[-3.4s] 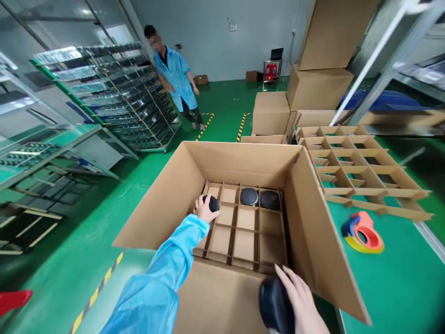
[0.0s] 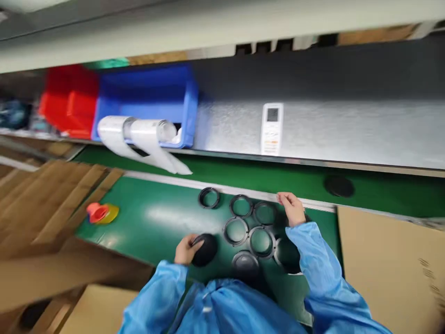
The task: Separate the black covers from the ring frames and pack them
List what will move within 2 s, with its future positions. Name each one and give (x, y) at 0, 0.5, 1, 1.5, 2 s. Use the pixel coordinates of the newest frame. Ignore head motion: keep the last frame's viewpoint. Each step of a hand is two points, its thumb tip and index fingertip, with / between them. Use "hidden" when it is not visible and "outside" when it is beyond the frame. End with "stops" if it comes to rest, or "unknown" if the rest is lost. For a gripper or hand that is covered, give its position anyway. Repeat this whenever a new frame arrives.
round black vent cover: (204, 249) (211, 259) (171, 313) outside (162, 330)
left hand: (206, 244)/(200, 242) (198, 271)/(200, 243) (157, 291)/(182, 258) (153, 319)/(183, 272) (148, 300)/(182, 267)
right hand: (280, 196)/(277, 197) (223, 252)/(222, 248) (201, 302)/(200, 277) (181, 323)/(180, 307) (190, 309)/(182, 292)

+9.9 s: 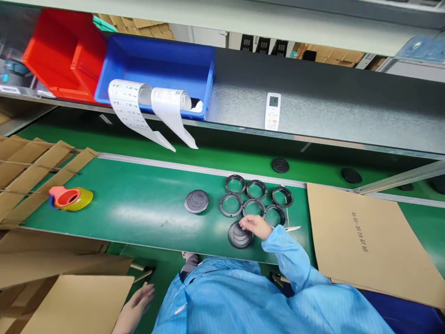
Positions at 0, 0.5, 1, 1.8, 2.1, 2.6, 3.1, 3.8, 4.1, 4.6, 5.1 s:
round black vent cover: (280, 165) (280, 165) (251, 159) (188, 254) (191, 265) (192, 269) (183, 268) (176, 255) (179, 255) (184, 269) (195, 272)

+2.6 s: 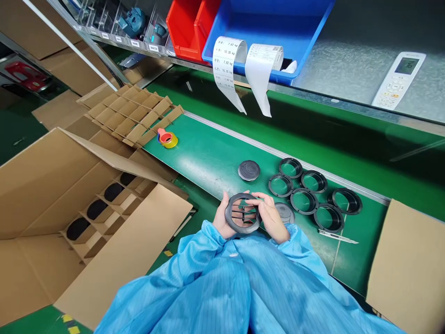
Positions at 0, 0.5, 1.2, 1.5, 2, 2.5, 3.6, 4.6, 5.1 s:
round black vent cover: (243, 213) (238, 209) (234, 198) (237, 198) (241, 209) (250, 215) (254, 211) (248, 212) (255, 214)
left hand: (226, 192)/(249, 194) (223, 189)/(244, 189) (223, 179)/(242, 183) (224, 179)/(243, 183) (228, 186)/(250, 188) unknown
right hand: (261, 205)/(247, 203) (256, 203)/(242, 198) (251, 193)/(239, 190) (254, 194)/(241, 191) (262, 204)/(246, 201) (268, 210)/(253, 208) (269, 214)/(267, 204) (261, 216)/(256, 204) (262, 217)/(257, 203)

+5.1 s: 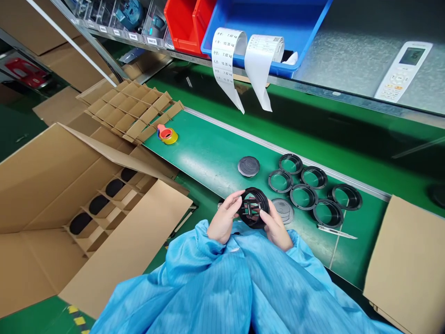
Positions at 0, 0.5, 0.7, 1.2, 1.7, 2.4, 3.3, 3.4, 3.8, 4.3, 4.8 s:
round black vent cover: (253, 208) (254, 211) (255, 211) (253, 215) (251, 219) (250, 223) (250, 225) (251, 225) (252, 220) (246, 203) (252, 197)
left hand: (243, 199)/(245, 192) (242, 197)/(243, 192) (242, 197)/(243, 192) (240, 196)/(246, 195) (241, 194)/(247, 198) (234, 213)/(253, 193) (252, 207)/(259, 198) (253, 207)/(259, 198) (253, 203)/(258, 192) (239, 182)/(251, 182) (245, 190)/(246, 183)
right hand: (260, 211)/(256, 198) (266, 207)/(256, 200) (266, 208)/(255, 200) (265, 210)/(251, 201) (258, 222)/(249, 206) (262, 202)/(248, 205) (250, 219)/(252, 221) (252, 219)/(253, 222) (254, 213)/(252, 217) (249, 221)/(254, 194) (263, 193)/(257, 186)

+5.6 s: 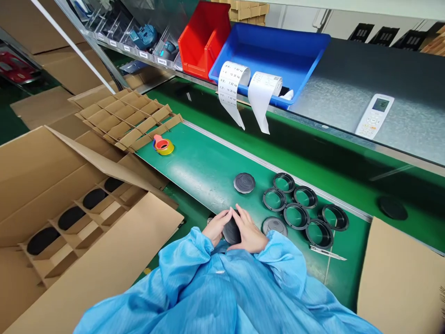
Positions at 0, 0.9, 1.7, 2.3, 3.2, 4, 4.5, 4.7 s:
round black vent cover: (274, 229) (274, 229) (274, 229) (270, 228) (268, 226) (263, 238) (258, 233) (258, 239)
round black vent cover: (232, 227) (261, 202) (258, 205) stops
left hand: (234, 211)/(235, 211) (216, 216)/(219, 215) (223, 217)/(224, 216) (254, 218)/(252, 217) (252, 204)/(266, 209) (240, 209)/(262, 222) (238, 210)/(257, 218) (250, 215)/(261, 222)
right hand: (226, 252)/(230, 208) (253, 210)/(266, 191) (269, 212)/(272, 204) (268, 232)/(279, 216) (275, 224)/(274, 215) (279, 235)/(263, 226) (257, 252)/(254, 227) (244, 266)/(250, 222)

